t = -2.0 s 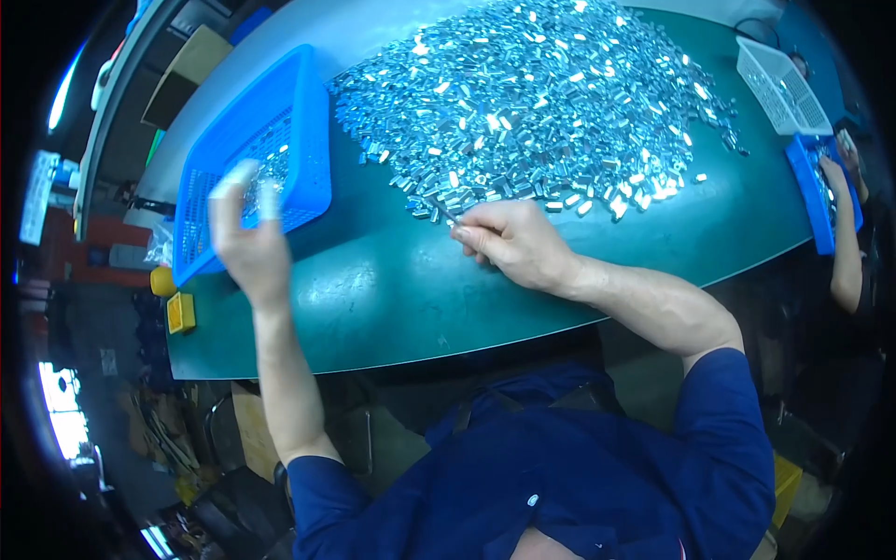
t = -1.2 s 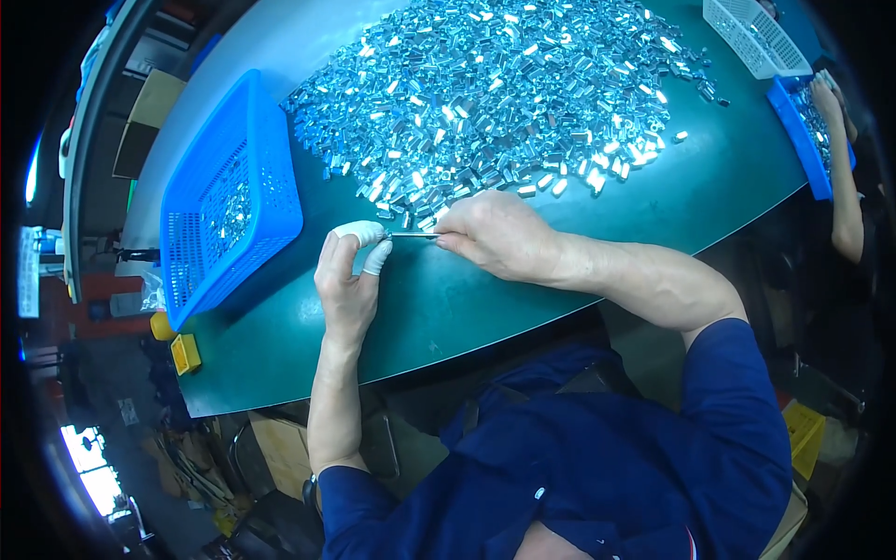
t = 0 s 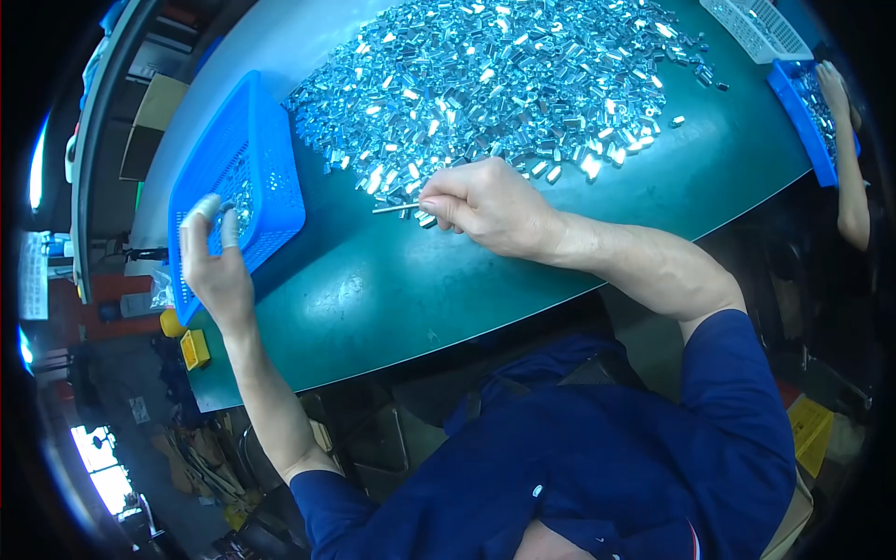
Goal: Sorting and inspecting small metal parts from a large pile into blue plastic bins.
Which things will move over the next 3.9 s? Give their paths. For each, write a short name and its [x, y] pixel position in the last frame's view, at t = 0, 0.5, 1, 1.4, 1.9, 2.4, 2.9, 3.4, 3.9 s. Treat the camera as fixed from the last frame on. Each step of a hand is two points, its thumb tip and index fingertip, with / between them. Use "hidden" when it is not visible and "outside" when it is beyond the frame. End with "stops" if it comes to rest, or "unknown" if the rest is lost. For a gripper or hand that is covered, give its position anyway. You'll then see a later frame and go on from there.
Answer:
thin metal rod: [400, 207] [409, 217] [415, 225] [420, 232] [407, 206] [414, 226] [423, 228] [413, 201] [407, 201]
small metal sleeve: hidden [382, 219] [397, 230] [405, 236] hidden hidden hidden hidden hidden
left hand: [241, 212]/[234, 203] [381, 229]/[376, 212] [398, 238]/[391, 224] [406, 244]/[400, 230] [357, 224]/[352, 204] [392, 247]/[387, 230] [408, 241]/[400, 230] [340, 225]/[329, 219] [374, 207]/[366, 189]
right hand: [426, 203]/[428, 207] [431, 212]/[436, 211] [431, 220]/[440, 220] [432, 223]/[446, 237] [430, 194]/[435, 204] [431, 217]/[440, 218] [432, 226]/[446, 223] [433, 191]/[442, 204] [430, 192]/[435, 205]

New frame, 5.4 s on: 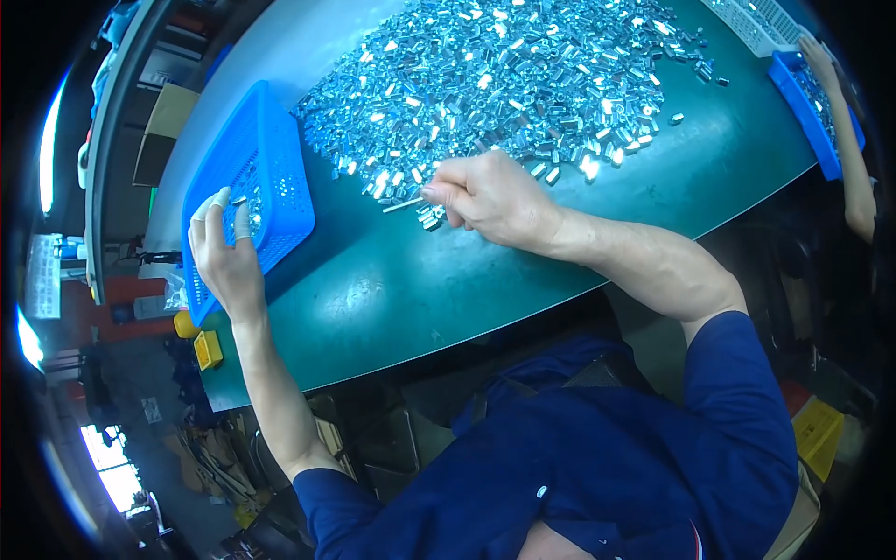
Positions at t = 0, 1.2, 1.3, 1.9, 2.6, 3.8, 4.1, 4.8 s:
thin metal rod: [406, 204] hidden hidden [375, 206] [400, 193] [429, 218] [435, 220] [454, 241]
small metal sleeve: hidden [417, 226] [418, 226] [348, 219] hidden hidden hidden hidden
left hand: [251, 206]/[241, 195] [420, 235]/[413, 224] [421, 235]/[413, 224] [348, 227]/[334, 219] [299, 219]/[289, 214] [415, 238]/[403, 227] [413, 246]/[401, 234] [438, 258]/[431, 249]
right hand: [426, 187]/[447, 206] [427, 225]/[450, 218] [427, 223]/[451, 216] [416, 205]/[421, 196] [425, 178]/[439, 199] [447, 208]/[457, 209] [454, 213]/[460, 213] [456, 225]/[483, 233]

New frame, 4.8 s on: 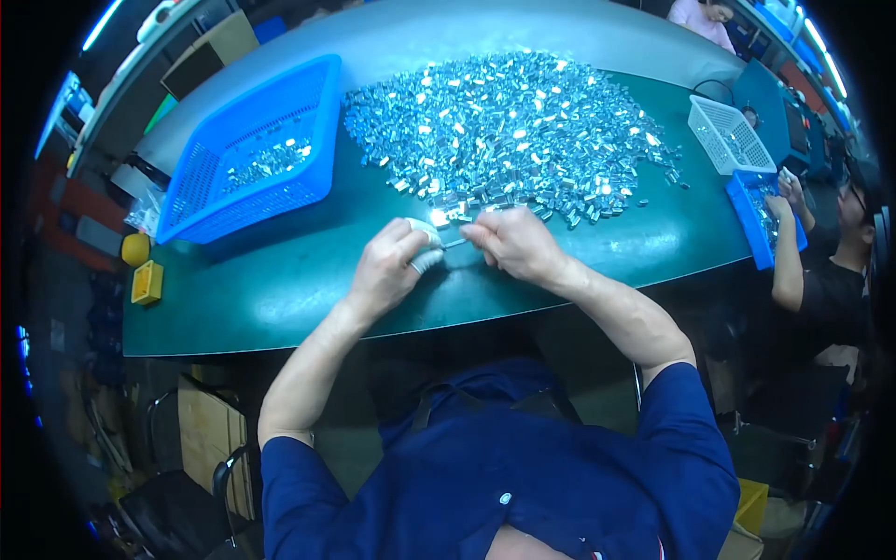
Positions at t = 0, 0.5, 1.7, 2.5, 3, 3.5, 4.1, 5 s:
thin metal rod: [455, 244] [500, 214] [484, 226] [488, 237] [445, 265] [452, 239] [451, 201] [454, 199]
small metal sleeve: hidden hidden [460, 218] [476, 236] hidden hidden hidden hidden
left hand: [435, 255]/[434, 244] [327, 157]/[323, 148] [457, 224]/[454, 212] [471, 244]/[469, 232] [277, 135]/[272, 122] [405, 190]/[409, 176] [426, 204]/[422, 194] [426, 207]/[421, 197]
right hand: [464, 229]/[479, 246] [523, 212]/[526, 230] [503, 224]/[505, 235] [500, 231]/[503, 251] [465, 255]/[476, 264] [473, 235]/[478, 244] [469, 200]/[474, 210] [472, 204]/[472, 207]

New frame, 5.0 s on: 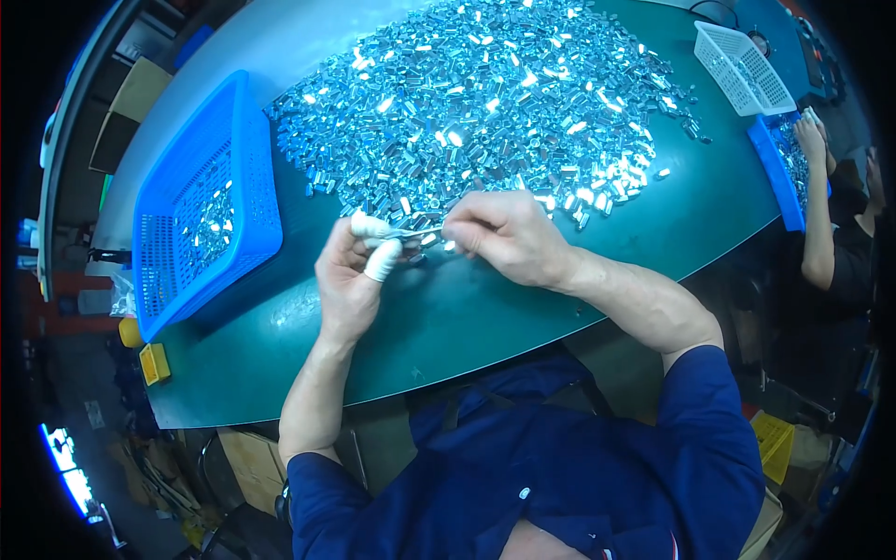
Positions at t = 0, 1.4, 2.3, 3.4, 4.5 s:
thin metal rod: [424, 231] [423, 219] [419, 233] [423, 236] [421, 255]
small metal sleeve: hidden hidden hidden [371, 239] [408, 259]
left hand: [393, 245]/[384, 232] [385, 243]/[379, 230] [375, 251]/[371, 238] [374, 246]/[362, 232] [405, 267]/[402, 252]
right hand: [448, 236]/[450, 233] [450, 218]/[453, 221] [448, 217]/[452, 248] [450, 225]/[455, 249] [438, 254]/[456, 264]

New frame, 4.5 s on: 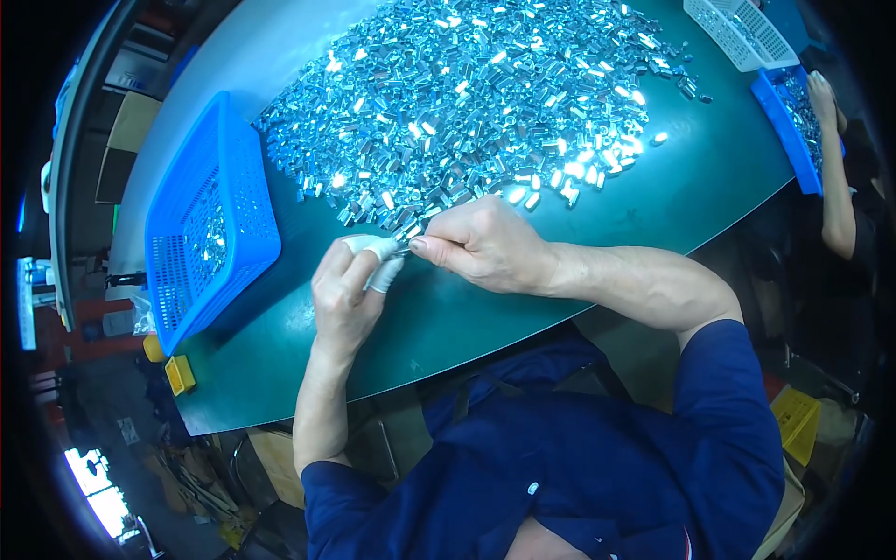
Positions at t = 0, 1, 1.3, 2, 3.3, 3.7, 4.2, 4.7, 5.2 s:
small metal sleeve: hidden [346, 246] [350, 251] [391, 257] hidden hidden hidden hidden hidden
small metal sleeve: hidden hidden hidden hidden [346, 241] [388, 254] [399, 258] hidden hidden
left hand: [395, 261]/[389, 247] [342, 260]/[336, 240] [347, 262]/[340, 246] [393, 268]/[385, 255] [349, 252]/[341, 233] [392, 265]/[376, 249] [412, 267]/[393, 254] [220, 247]/[206, 246] [355, 232]/[345, 219]
right hand: [420, 247]/[442, 255] [423, 230]/[444, 242] [419, 237]/[442, 247] [421, 244]/[440, 250] [420, 234]/[437, 245] [422, 234]/[430, 236] [420, 250]/[443, 256] [419, 227]/[437, 244] [422, 223]/[438, 238]

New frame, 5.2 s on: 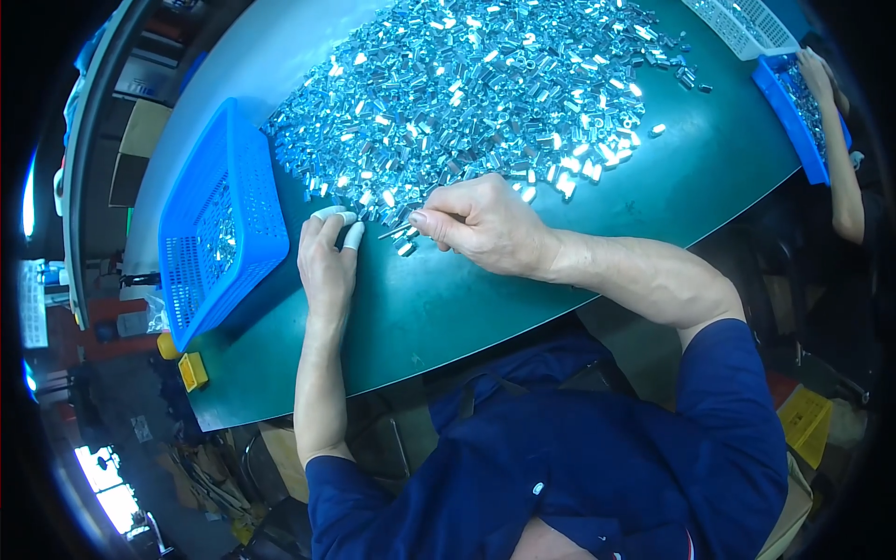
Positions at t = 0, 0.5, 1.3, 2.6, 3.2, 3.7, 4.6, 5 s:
small metal sleeve: hidden [361, 225] [390, 241] hidden hidden hidden hidden hidden
left hand: [359, 230]/[349, 218] [360, 237]/[352, 227] [392, 253]/[384, 241] [226, 247]/[213, 240] [353, 239]/[344, 226] [370, 244]/[365, 223] [217, 242]/[205, 229] [307, 201]/[305, 170]
right hand: [417, 219]/[435, 233] [416, 216]/[433, 227] [415, 215]/[441, 236] [419, 192]/[436, 234] [418, 211]/[430, 233] [419, 226]/[430, 240] [412, 214]/[432, 244] [414, 217]/[432, 243]

